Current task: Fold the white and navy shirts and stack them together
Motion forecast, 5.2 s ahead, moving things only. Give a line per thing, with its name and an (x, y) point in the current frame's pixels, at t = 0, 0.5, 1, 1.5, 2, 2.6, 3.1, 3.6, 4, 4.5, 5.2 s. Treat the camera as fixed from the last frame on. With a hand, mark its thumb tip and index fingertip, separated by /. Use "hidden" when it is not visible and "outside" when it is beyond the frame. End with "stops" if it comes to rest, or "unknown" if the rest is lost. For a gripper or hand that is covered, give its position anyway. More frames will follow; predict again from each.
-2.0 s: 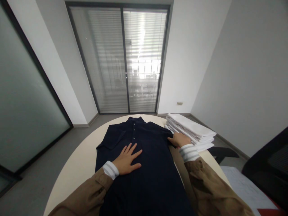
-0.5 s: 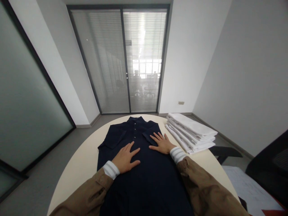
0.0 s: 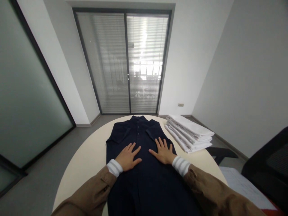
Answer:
navy polo shirt: (144, 160) (144, 160) (144, 160) (144, 160) (144, 161) (149, 160) (150, 160) (151, 160) (151, 160) (150, 160) (153, 163)
left hand: (142, 160)/(141, 147) (134, 161)/(136, 149) (123, 145)/(125, 142) (110, 140)/(112, 138) (115, 134)/(116, 132) (133, 134)/(134, 131) (139, 140)/(140, 137) (141, 158)/(143, 146) (137, 156)/(140, 147) (139, 157)/(140, 146) (142, 164)/(143, 149)
right hand: (150, 148)/(156, 138) (153, 145)/(155, 137) (121, 207)/(129, 197) unknown

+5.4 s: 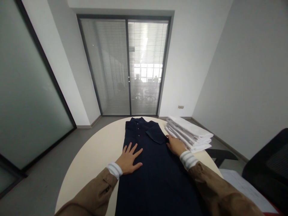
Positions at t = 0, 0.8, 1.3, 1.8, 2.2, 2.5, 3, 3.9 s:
navy polo shirt: (152, 162) (151, 162) (146, 163) (142, 165) (142, 166) (142, 168) (143, 169) (143, 162)
right hand: (168, 143)/(167, 137) (164, 133)/(163, 135) (152, 135)/(148, 130) (142, 152)/(145, 144) (143, 155)/(147, 156) (145, 185)/(153, 178) outside (158, 157)/(161, 158)

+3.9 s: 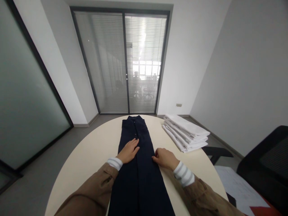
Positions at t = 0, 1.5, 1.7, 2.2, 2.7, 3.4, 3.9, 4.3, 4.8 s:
navy polo shirt: (137, 162) (137, 165) (137, 162) (137, 162) (137, 162) (136, 147) (136, 143) (137, 155) (138, 169)
left hand: (139, 148)/(140, 141) (138, 149)/(139, 140) (137, 149)/(138, 139) (138, 154)/(142, 145) (126, 136)/(126, 131) (125, 128)/(124, 124) (126, 123)/(127, 120) (124, 129)/(124, 127) (128, 157)/(128, 146)
right hand: (153, 156)/(156, 158) (149, 163)/(154, 161) (141, 181)/(136, 160) (145, 195)/(134, 163) (147, 140)/(148, 135) (144, 126)/(145, 122) (144, 121)/(144, 120) (147, 126)/(148, 119) (147, 159)/(146, 140)

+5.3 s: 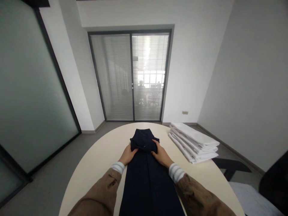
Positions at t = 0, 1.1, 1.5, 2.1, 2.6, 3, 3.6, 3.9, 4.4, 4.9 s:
navy polo shirt: (148, 169) (148, 183) (148, 183) (148, 184) (147, 178) (148, 179) (148, 180) (147, 181) (148, 181) (150, 177)
left hand: (139, 148)/(138, 142) (133, 191)/(137, 183) (129, 185)/(138, 178) (132, 147)/(131, 145) (133, 142)/(133, 141) (134, 145)/(133, 141) (134, 152)/(132, 147) (134, 154)/(132, 148) (135, 158)/(132, 148) (134, 154)/(130, 146)
right hand: (153, 152)/(153, 140) (166, 176)/(166, 172) (179, 202)/(165, 185) (160, 152)/(159, 146) (157, 144)/(156, 141) (156, 148)/(155, 143) (158, 157)/(159, 145) (158, 157)/(160, 144) (159, 158)/(157, 146) (160, 153)/(160, 145)

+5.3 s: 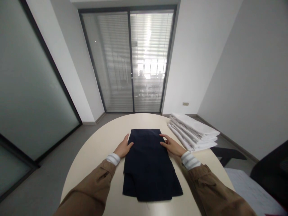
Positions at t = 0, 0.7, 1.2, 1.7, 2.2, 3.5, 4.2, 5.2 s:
navy polo shirt: (148, 163) (149, 163) (150, 164) (149, 156) (149, 151) (149, 147) stops
left hand: (132, 142)/(129, 133) (133, 150)/(135, 139) (137, 154)/(138, 144) (138, 153)/(139, 147) (140, 158)/(139, 144) (139, 157)/(142, 143) (139, 153)/(136, 142) (140, 163)/(144, 155)
right hand: (160, 142)/(159, 136) (161, 148)/(158, 141) (162, 151)/(157, 142) (162, 151)/(159, 145) (161, 147)/(160, 144) (162, 155)/(158, 142) (163, 151)/(161, 143) (162, 163)/(158, 157)

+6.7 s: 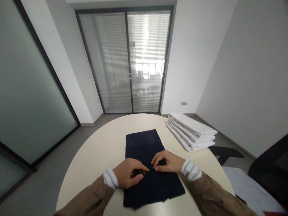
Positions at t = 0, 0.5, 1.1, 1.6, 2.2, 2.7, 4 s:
navy polo shirt: (149, 166) (148, 170) (149, 168) (149, 167) (147, 166) (151, 160) (153, 163)
left hand: (143, 177)/(150, 171) (138, 153)/(139, 142) (130, 137)/(127, 130) (130, 136)/(130, 134) (128, 131)/(129, 129) (137, 144)/(136, 136) (134, 147)/(136, 144)
right hand: (155, 171)/(153, 170) (151, 166)/(146, 149) (155, 137)/(156, 131) (155, 140)/(153, 131) (155, 138)/(153, 132) (157, 138)/(157, 133) (162, 146)/(159, 143)

